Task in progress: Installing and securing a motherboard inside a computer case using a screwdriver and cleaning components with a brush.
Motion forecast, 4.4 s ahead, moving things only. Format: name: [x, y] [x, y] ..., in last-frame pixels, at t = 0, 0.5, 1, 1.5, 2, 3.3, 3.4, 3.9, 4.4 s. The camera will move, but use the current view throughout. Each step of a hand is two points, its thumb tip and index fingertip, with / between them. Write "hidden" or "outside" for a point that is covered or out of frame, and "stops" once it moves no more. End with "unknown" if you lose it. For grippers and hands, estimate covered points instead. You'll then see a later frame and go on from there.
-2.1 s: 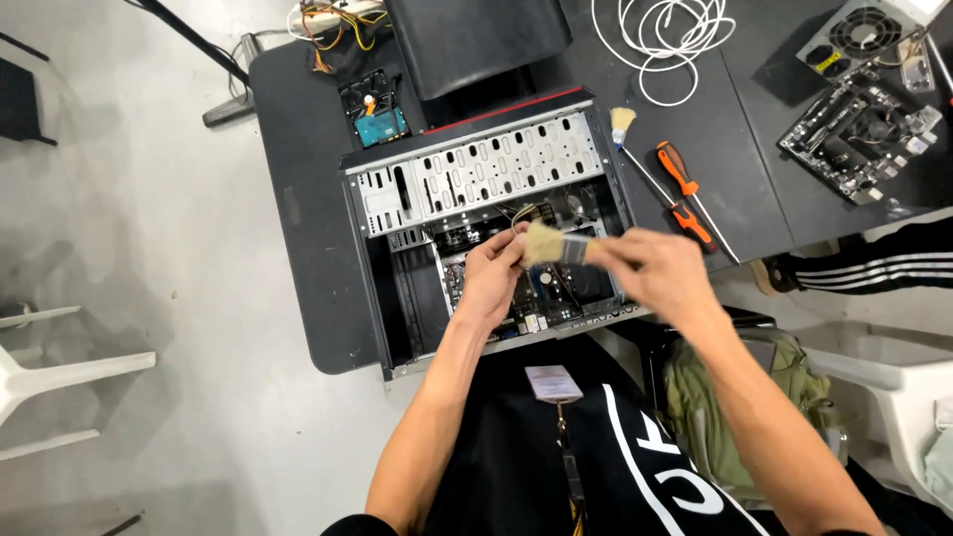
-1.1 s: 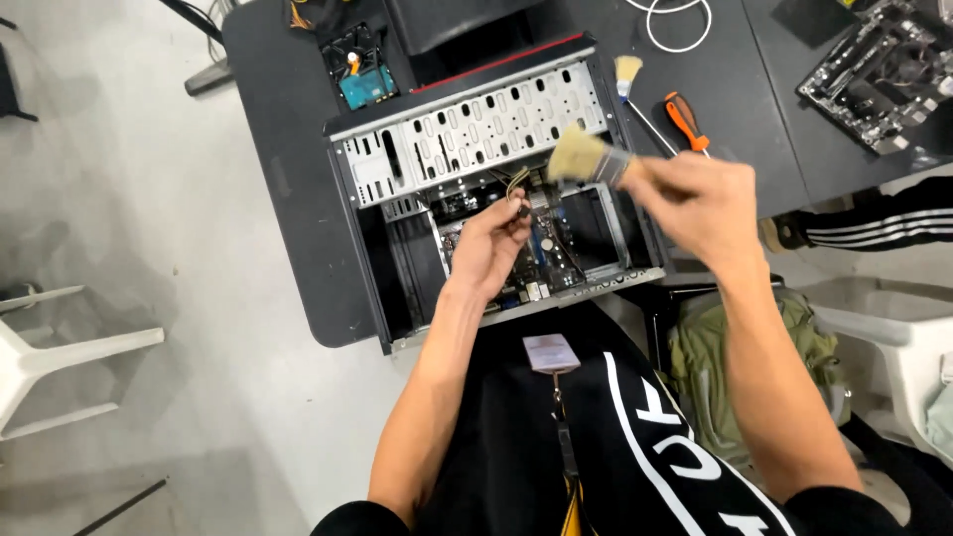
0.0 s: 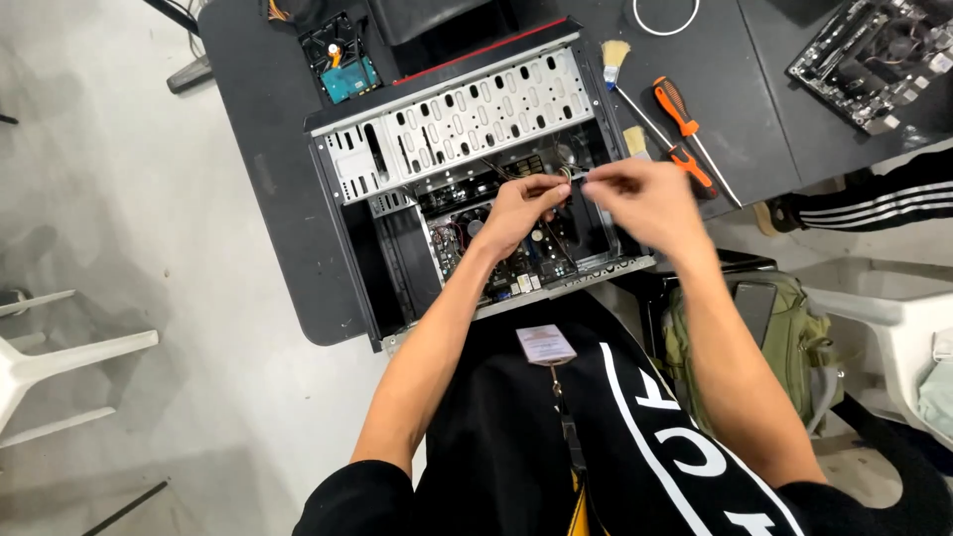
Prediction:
bundle of thin coloured case wires: [566, 179] [562, 195] [560, 186] [553, 188] stops
left hand: [566, 188]/[566, 179] [555, 207]/[565, 197] [538, 203]/[555, 192] [532, 202]/[548, 196] [533, 203]/[548, 200] [533, 201]/[548, 199] [534, 202]/[548, 199] [518, 196]/[537, 189] [511, 195]/[529, 188]
right hand: [597, 186]/[594, 174] [568, 214]/[576, 212] [579, 217]/[588, 215] [573, 222]/[580, 208] [574, 225]/[578, 215] [570, 230]/[567, 221] [569, 231]/[567, 219] [564, 225]/[571, 217] [564, 227]/[573, 225]

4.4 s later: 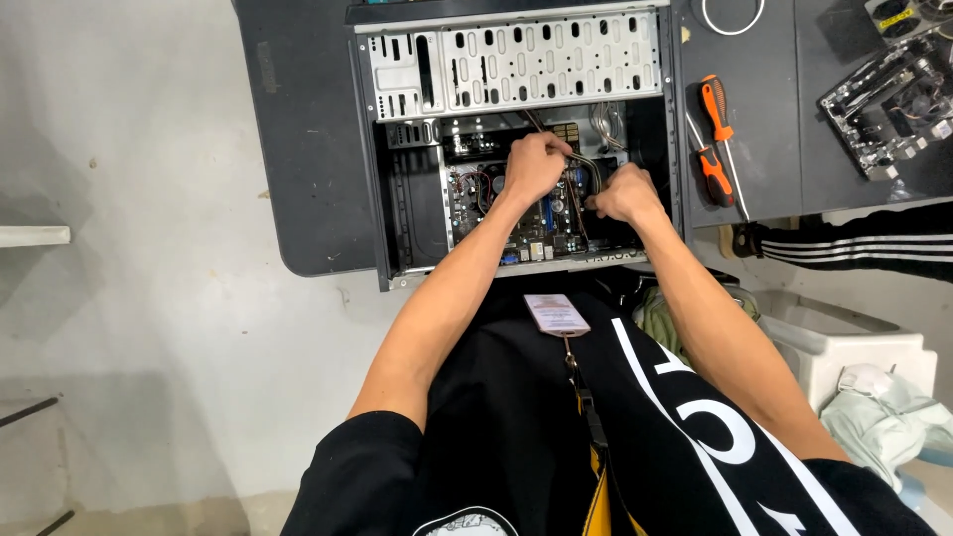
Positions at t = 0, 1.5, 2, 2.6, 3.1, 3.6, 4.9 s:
left hand: [554, 159]/[573, 156] [557, 169]/[565, 161] [561, 170]/[561, 162] [561, 167]/[561, 165] [563, 167]/[562, 163] [562, 175]/[556, 172] [495, 139]/[524, 131]
right hand: [592, 205]/[600, 206] [584, 205]/[600, 199] [586, 208]/[598, 203] [589, 211]/[590, 205] [610, 211]/[606, 202] [590, 200]/[587, 194] [600, 176]/[606, 160]

